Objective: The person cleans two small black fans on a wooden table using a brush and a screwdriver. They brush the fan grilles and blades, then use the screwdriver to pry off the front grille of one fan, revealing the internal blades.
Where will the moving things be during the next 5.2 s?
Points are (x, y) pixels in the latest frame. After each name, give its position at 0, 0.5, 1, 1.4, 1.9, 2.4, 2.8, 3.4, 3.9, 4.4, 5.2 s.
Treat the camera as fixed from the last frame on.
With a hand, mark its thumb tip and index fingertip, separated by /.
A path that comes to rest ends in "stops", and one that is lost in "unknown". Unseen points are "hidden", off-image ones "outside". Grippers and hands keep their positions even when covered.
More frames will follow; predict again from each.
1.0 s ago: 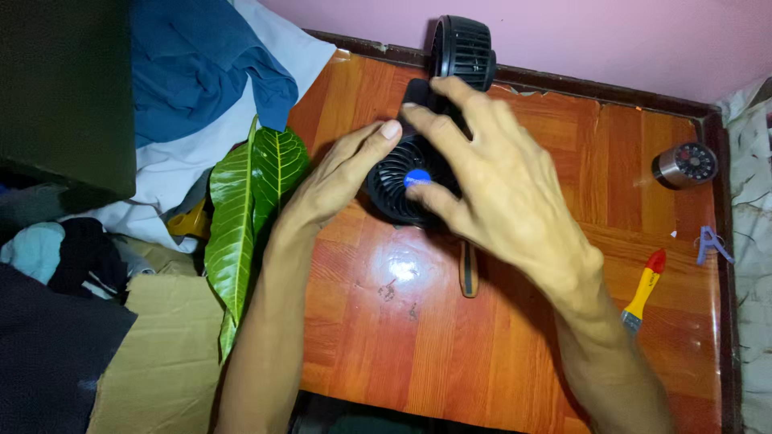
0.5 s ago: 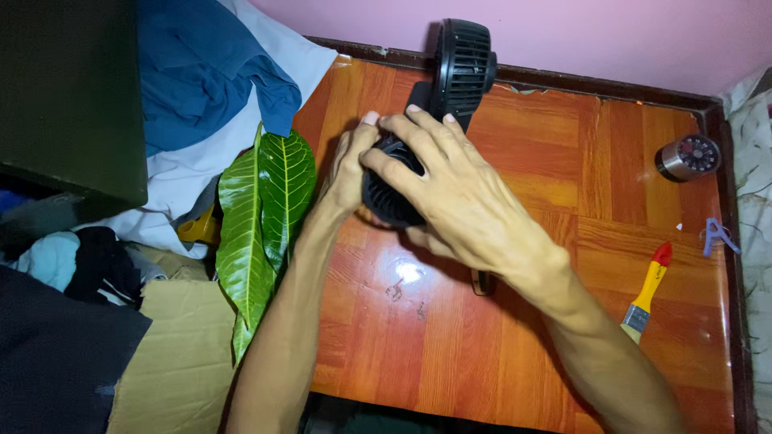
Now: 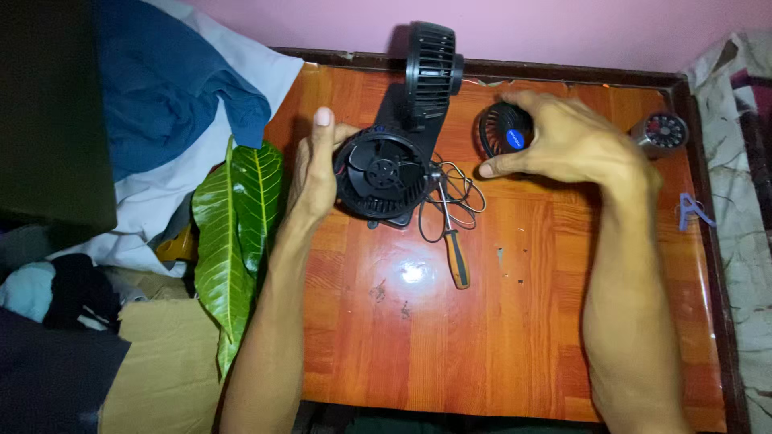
black twin-head fan: (396, 147) (396, 148) (403, 149) (410, 150) (403, 156) (350, 135) (324, 124) (337, 122) (395, 143) (371, 130) (386, 133)
paintbrush with yellow and red handle: (615, 270) (615, 270) (615, 270) (633, 278) (597, 171) (492, 184) (474, 170) (463, 172) (533, 200) (436, 225) (536, 211)
thin black fan power cord: (454, 199) (454, 199) (454, 199) (454, 199) (454, 199) (454, 199) (424, 162) (434, 155) (469, 181) (461, 169) (466, 180)
left hand: (317, 113)/(366, 141) (353, 147)/(385, 117) (362, 139)/(392, 119) (378, 147)/(410, 132) (371, 143)/(405, 136) (284, 113)/(328, 107) (250, 110)/(296, 92) (258, 107)/(304, 88) (357, 136)/(388, 118) (309, 114)/(350, 105) (343, 119)/(370, 108)
right hand: (486, 178)/(506, 95) (489, 169)/(505, 87) (585, 207)/(599, 193) (604, 277)/(654, 254) (564, 161)/(570, 163) (482, 185)/(490, 184) (461, 173)/(465, 170) (453, 176)/(464, 166) (507, 202)/(516, 198) (420, 229)/(425, 219) (506, 208)/(513, 196)

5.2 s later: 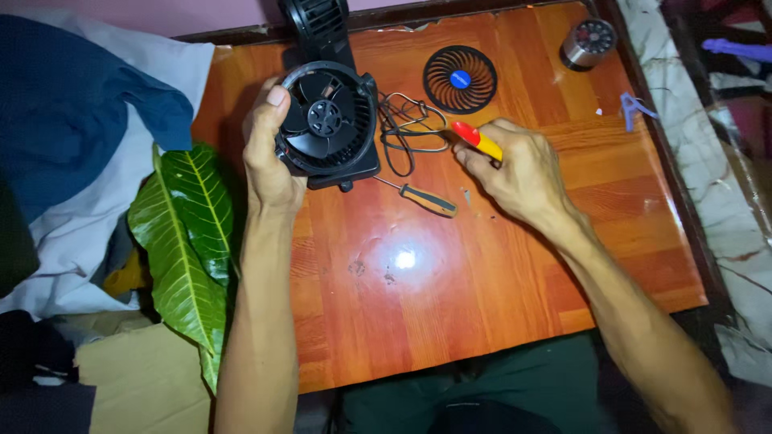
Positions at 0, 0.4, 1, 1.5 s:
paintbrush with yellow and red handle: (485, 145) (494, 138) (365, 92) (404, 35)
thin black fan power cord: (411, 128) (375, 140) stops
left hand: (274, 93)/(302, 79) (290, 103)/(316, 78) (288, 99)/(326, 83) (328, 124)/(310, 55)
right hand: (461, 155)/(465, 142) (467, 140)/(472, 135) (319, 113)/(330, 108) (376, 65)/(375, 60)

